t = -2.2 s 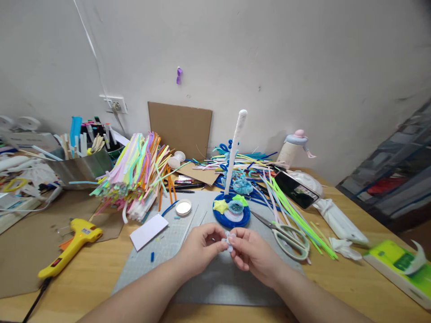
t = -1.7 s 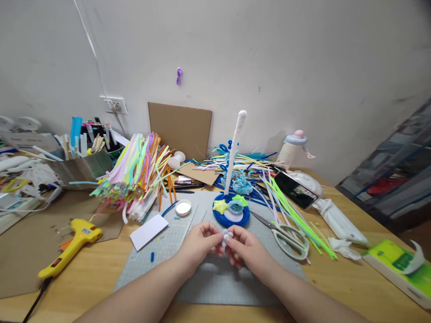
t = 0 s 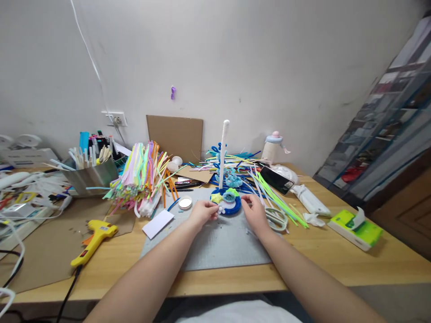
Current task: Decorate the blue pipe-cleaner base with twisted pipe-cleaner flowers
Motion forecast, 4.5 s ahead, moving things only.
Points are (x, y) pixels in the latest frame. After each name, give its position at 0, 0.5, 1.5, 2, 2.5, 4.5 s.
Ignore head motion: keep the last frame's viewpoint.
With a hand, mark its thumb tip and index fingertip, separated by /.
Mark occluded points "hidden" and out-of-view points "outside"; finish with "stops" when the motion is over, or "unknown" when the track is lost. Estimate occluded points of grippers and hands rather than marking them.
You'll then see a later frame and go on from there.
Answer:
small white pipe-cleaner flower: (220, 210) (221, 207) (216, 207) (218, 207) (216, 207) (199, 212)
yellow hot glue gun: (95, 240) (95, 240) (95, 240) (95, 240) (95, 240) (141, 233)
left hand: (222, 206)/(218, 208) (222, 206)/(217, 208) (212, 207)/(214, 205) (209, 216)/(219, 209) (209, 214)/(217, 208) (159, 238)/(156, 233)
right hand: (241, 200)/(241, 200) (240, 197)/(237, 197) (222, 212)/(218, 212) (231, 208)/(228, 208) (221, 211)/(219, 210) (200, 211)/(201, 213)

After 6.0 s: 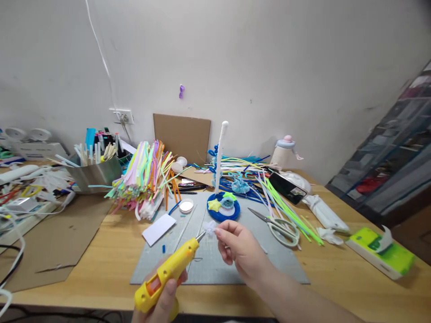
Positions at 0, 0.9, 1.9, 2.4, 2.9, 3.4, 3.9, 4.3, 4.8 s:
small white pipe-cleaner flower: (210, 228) (215, 235) (215, 239) (249, 211) (247, 207) (222, 212) (221, 218) (220, 212) (220, 212)
yellow hot glue gun: hidden (175, 275) (178, 270) (112, 241) (93, 240) (78, 240) stops
right hand: (214, 230)/(218, 235) (220, 237)/(224, 242) (220, 239)/(225, 244) (254, 212)/(256, 215) (250, 208)/(252, 208) (231, 222)/(223, 219) (229, 226)/(223, 222) (239, 204)/(237, 201) (237, 212)/(233, 209)

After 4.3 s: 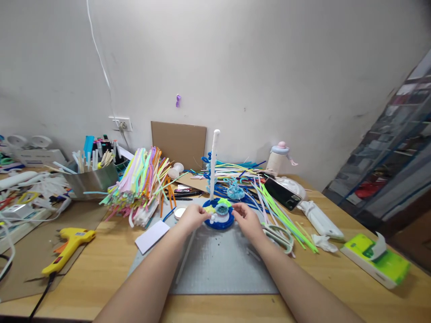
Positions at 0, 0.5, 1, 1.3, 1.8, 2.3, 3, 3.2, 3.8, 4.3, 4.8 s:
left hand: (213, 214)/(205, 219) (214, 215)/(208, 220) (215, 215)/(207, 222) (216, 215)/(208, 224) (212, 212)/(208, 217) (213, 217)/(210, 220) (213, 216)/(211, 219) (213, 216)/(211, 219) (202, 209)/(203, 209) stops
right hand: (233, 210)/(231, 207) (231, 219)/(227, 216) (231, 220)/(227, 217) (230, 222)/(225, 217) (225, 229)/(215, 220) (225, 231)/(215, 220) (226, 228)/(217, 218) (224, 230)/(215, 219) (224, 232)/(214, 220) stops

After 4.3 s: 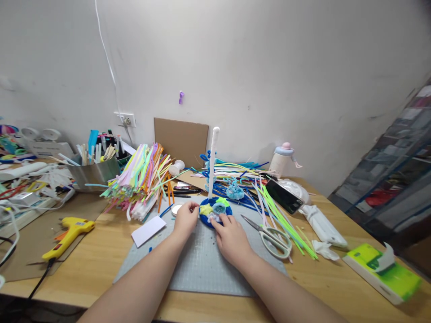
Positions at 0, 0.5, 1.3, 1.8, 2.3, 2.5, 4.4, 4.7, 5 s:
right hand: (219, 232)/(210, 219) (220, 233)/(211, 219) (222, 235)/(211, 219) (222, 235)/(211, 219) (222, 236)/(211, 218) (223, 236)/(211, 219) (251, 205)/(260, 193) (241, 211)/(241, 198) (238, 213)/(236, 202)

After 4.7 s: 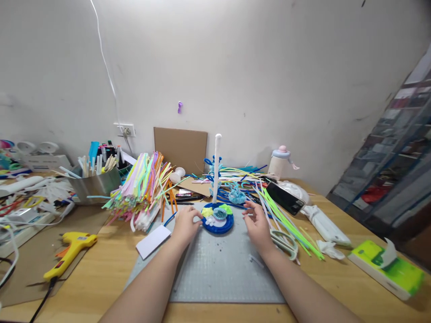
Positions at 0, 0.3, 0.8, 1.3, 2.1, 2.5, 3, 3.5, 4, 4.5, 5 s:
left hand: (201, 221)/(202, 218) (202, 223)/(203, 221) (198, 216)/(198, 221) (207, 229)/(205, 229) (193, 215)/(199, 210) (198, 224)/(214, 219) (200, 223)/(211, 223) (194, 218)/(202, 215) (196, 226)/(194, 226) (190, 224)/(188, 225) (204, 215)/(202, 222)
right hand: (246, 215)/(245, 202) (243, 217)/(240, 206) (241, 219)/(238, 209) (241, 219)/(237, 209) (240, 220)/(236, 210) (240, 221)/(236, 210) (240, 221)/(236, 211) (239, 222)/(236, 211) stops

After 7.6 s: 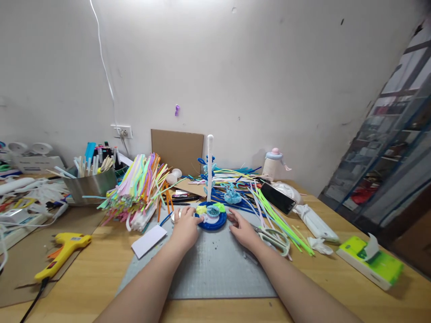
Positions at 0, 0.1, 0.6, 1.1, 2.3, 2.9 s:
left hand: (194, 225)/(206, 221) (194, 223)/(206, 219) (194, 218)/(202, 212) (191, 217)/(200, 212) (192, 230)/(196, 209) (188, 214)/(186, 199)
right hand: (232, 227)/(228, 209) (232, 228)/(228, 209) (232, 227)/(228, 209) (232, 226)/(228, 209) (232, 225)/(227, 208) (255, 186)/(253, 181)

